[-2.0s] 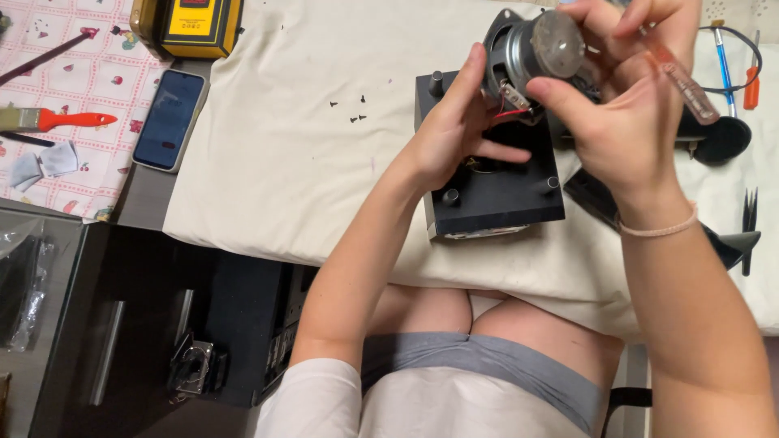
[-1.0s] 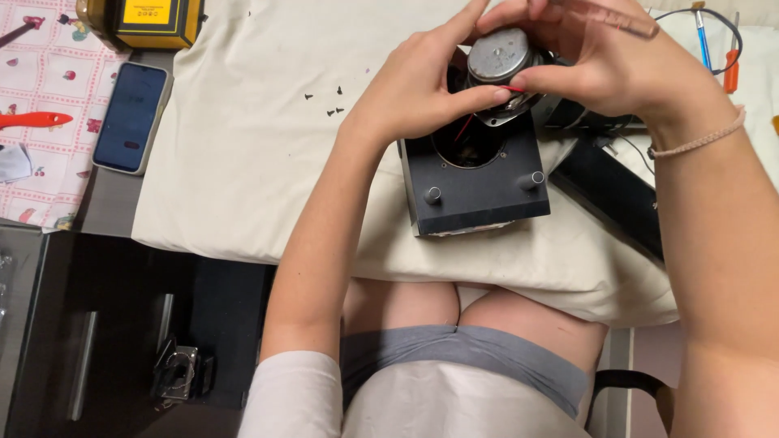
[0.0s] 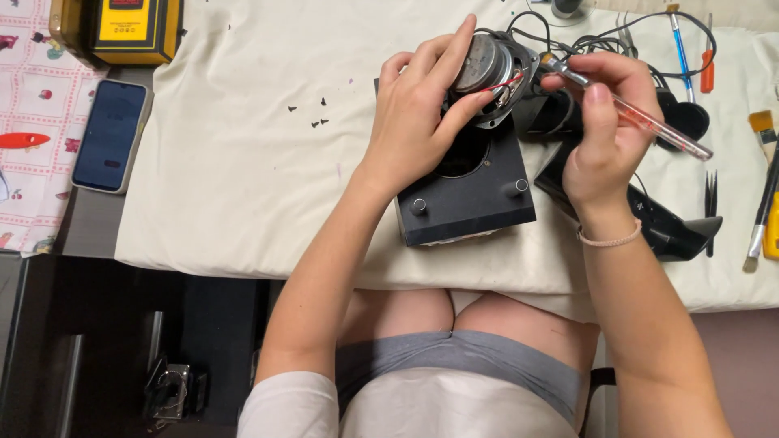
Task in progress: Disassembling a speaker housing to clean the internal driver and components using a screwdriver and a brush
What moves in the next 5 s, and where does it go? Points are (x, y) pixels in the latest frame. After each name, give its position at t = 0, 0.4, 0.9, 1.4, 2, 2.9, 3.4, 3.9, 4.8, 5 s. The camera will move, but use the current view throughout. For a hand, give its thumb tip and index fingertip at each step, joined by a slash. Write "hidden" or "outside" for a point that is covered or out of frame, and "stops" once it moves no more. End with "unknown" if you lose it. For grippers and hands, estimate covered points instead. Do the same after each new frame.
brush with clear pink handle: (627, 108) (607, 95) (609, 98) (591, 144) (612, 129) (619, 68) (629, 58) (590, 113) (598, 100) (593, 101)
left hand: (486, 92)/(471, 20) (486, 93)/(475, 30) (488, 91)/(477, 32) (487, 91)/(474, 35) (487, 89)/(470, 35) (487, 89)/(470, 32) (478, 81)/(468, 24) (463, 66)/(478, 21) (476, 112)/(476, 17) (472, 113)/(475, 18)
right hand: (594, 84)/(579, 61) (555, 79)/(543, 63) (564, 88)/(545, 74) (548, 125)/(536, 111) (548, 118)/(554, 116) (557, 69)/(564, 76) (594, 48)/(598, 55) (556, 92)/(547, 69) (553, 77)/(525, 68) (550, 77)/(521, 69)

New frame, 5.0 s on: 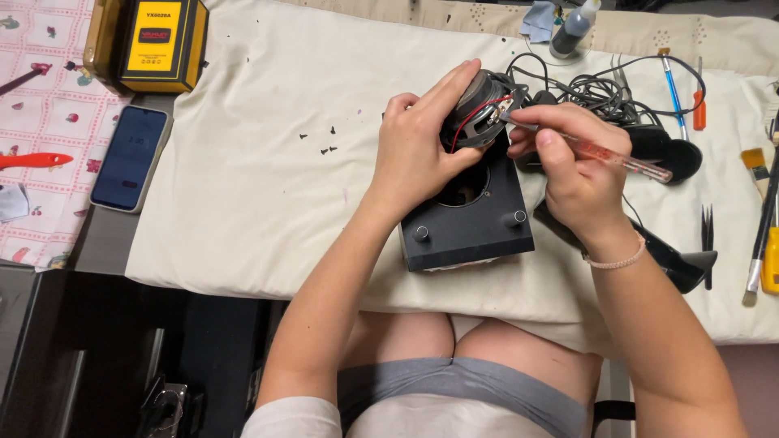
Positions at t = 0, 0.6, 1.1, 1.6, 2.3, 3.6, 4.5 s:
round speaker driver: (482, 108) (480, 108) (483, 106) (481, 106) (474, 103) (451, 145) (455, 150)
brush with clear pink handle: (587, 146) (593, 138) (598, 131) (590, 140) (613, 130) (542, 171) (554, 164)
left hand: (474, 149)/(477, 66) (475, 148)/(475, 65) (476, 148)/(477, 66) (474, 148)/(476, 66) (492, 131)/(462, 63) (405, 97)/(461, 105) (413, 99)/(458, 111)
right hand: (546, 123)/(520, 114) (548, 115)/(524, 108) (551, 114)/(528, 108) (547, 119)/(522, 114) (592, 101)/(576, 76) (531, 175)/(527, 98) (537, 150)/(527, 135)

